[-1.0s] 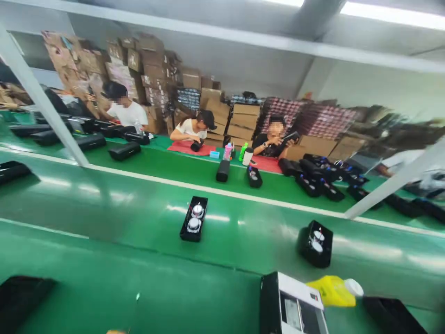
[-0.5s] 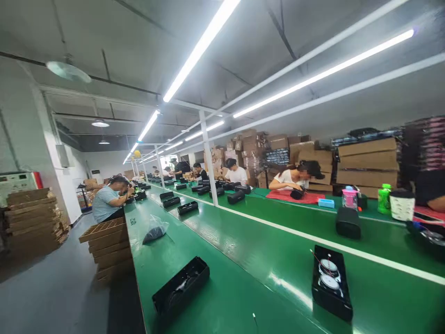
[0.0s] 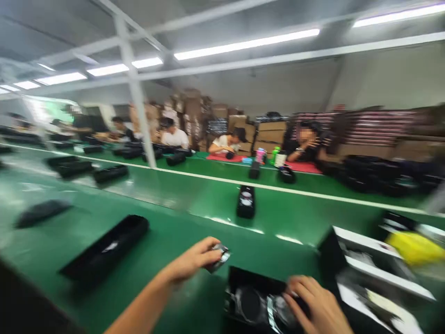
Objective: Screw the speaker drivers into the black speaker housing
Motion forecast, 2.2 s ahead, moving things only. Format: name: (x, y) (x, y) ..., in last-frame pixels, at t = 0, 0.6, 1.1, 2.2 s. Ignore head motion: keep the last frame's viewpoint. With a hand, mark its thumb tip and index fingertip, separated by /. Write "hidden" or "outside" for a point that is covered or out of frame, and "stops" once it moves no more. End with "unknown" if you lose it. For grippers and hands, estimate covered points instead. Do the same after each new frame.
round silver speaker driver: (218, 257) (269, 283) (267, 285) (265, 285)
left hand: (227, 257)/(225, 255) (243, 305)/(258, 298) (241, 309)/(255, 305) (244, 316)/(256, 298)

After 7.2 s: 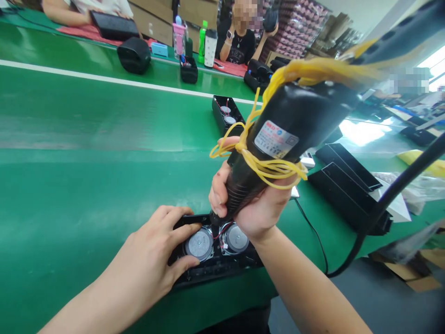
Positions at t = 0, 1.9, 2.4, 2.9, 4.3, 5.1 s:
black speaker housing: (216, 249) (221, 250) (221, 250) (214, 250) (204, 254) (203, 257)
black electric screwdriver with yellow cord: (268, 153) (444, 132) (437, 157) hidden (191, 167) (184, 174)
right hand: (300, 163)/(223, 154) outside/(373, 128) outside/(373, 139) unknown

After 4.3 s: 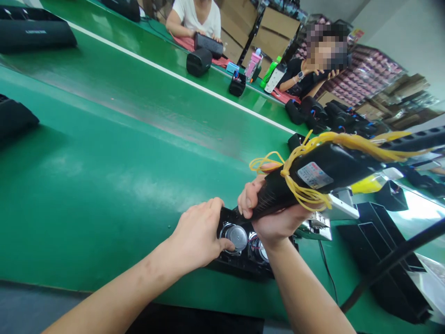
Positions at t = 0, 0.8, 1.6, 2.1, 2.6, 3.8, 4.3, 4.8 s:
black electric screwdriver with yellow cord: (299, 184) (295, 187) outside outside outside (393, 290) (397, 332) (377, 307)
left hand: (231, 246)/(223, 219) (225, 242)/(221, 217) (222, 230)/(211, 209) (221, 230)/(211, 209) (224, 233)/(214, 209) (224, 239)/(217, 212) (223, 242)/(217, 213) (215, 240)/(211, 214)
right hand: (325, 197)/(258, 185) (340, 204)/(267, 176) outside/(441, 206) outside unknown

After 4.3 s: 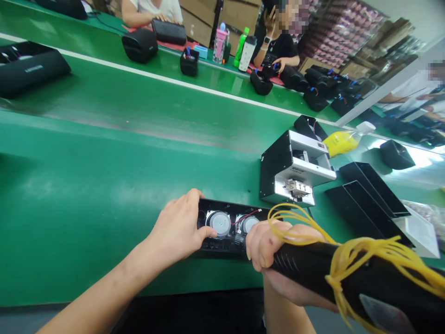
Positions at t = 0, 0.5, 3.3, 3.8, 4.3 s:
black electric screwdriver with yellow cord: (341, 276) (331, 257) (324, 291) (309, 269) (286, 235)
left hand: (210, 229)/(201, 203) (203, 229)/(197, 205) (211, 301)/(208, 321) (218, 306)/(223, 324) (194, 228)/(201, 198)
right hand: (305, 251)/(281, 248) (344, 265)/(294, 238) (347, 289)/(390, 317) unknown

